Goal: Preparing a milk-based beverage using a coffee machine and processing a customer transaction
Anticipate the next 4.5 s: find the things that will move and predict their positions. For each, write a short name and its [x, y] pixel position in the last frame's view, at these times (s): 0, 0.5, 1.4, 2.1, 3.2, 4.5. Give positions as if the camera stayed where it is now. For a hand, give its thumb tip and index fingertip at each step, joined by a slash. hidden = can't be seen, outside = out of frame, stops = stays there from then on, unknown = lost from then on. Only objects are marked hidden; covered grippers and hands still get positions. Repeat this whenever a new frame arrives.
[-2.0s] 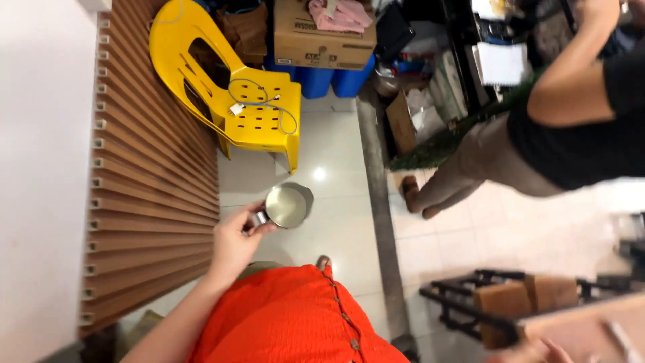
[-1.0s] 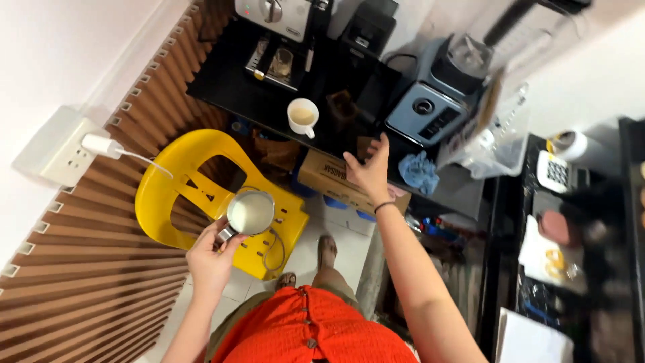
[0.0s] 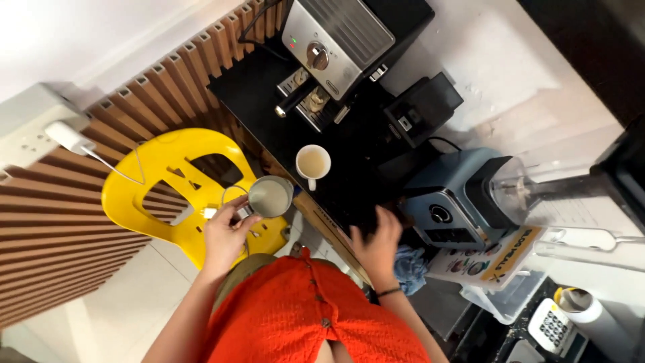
steel milk pitcher: [270, 197] [261, 189] [307, 165] [343, 140] [342, 133] [354, 118]
white coffee cup: [312, 163] [302, 154] [281, 121] stops
left hand: [262, 217]/[241, 228] [251, 208]/[229, 221] [299, 182]/[286, 171] [334, 150]/[323, 150] [339, 137]/[324, 136] [328, 135]/[320, 142]
right hand: [353, 226]/[386, 204] [286, 167]/[322, 145] [354, 124]/[356, 126] [352, 107]/[362, 98] [358, 107]/[365, 103] [301, 70]/[317, 74]

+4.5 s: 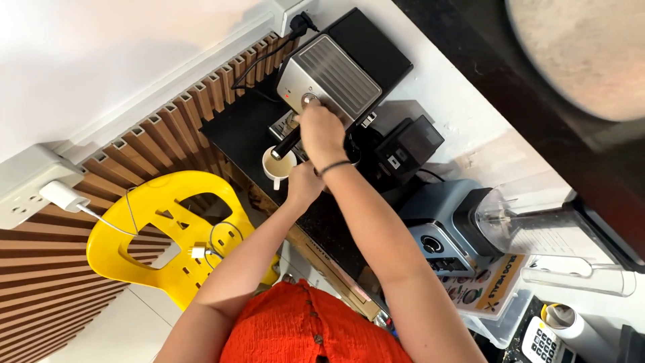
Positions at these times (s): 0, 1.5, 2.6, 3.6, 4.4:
steel milk pitcher: [348, 156] [341, 167] stops
left hand: [323, 173]/[317, 180] [334, 175]/[320, 176] [334, 176]/[320, 171] [334, 176]/[319, 173] [335, 174]/[318, 166]
right hand: [299, 116]/[314, 119] [378, 124]/[379, 117] stops

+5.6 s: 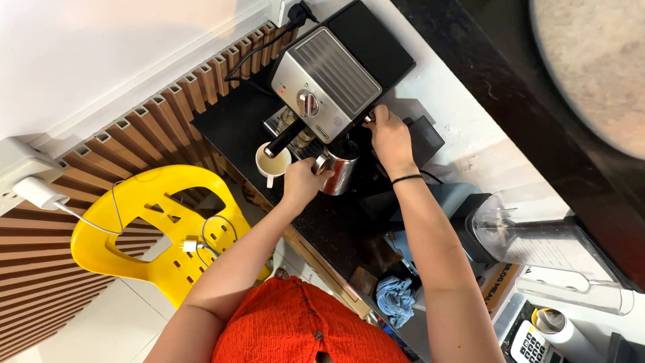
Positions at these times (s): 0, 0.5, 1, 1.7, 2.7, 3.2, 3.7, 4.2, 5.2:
left hand: [332, 175]/[317, 168] [331, 175]/[318, 171] [329, 177]/[317, 173] [328, 178]/[316, 183] stops

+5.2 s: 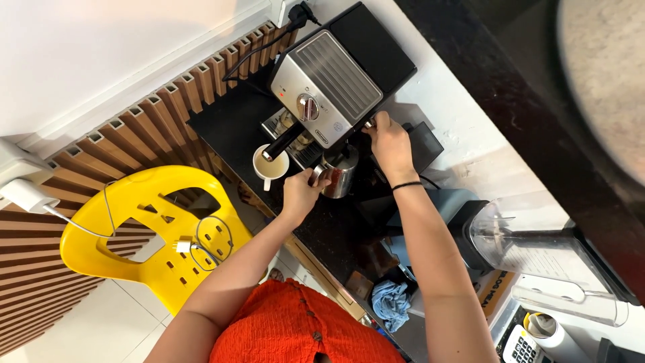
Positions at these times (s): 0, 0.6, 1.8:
left hand: [328, 182]/[314, 189] [324, 186]/[322, 186] [322, 220]/[323, 200]
right hand: [371, 130]/[379, 126] [324, 182]/[326, 181] [338, 187]/[333, 187]

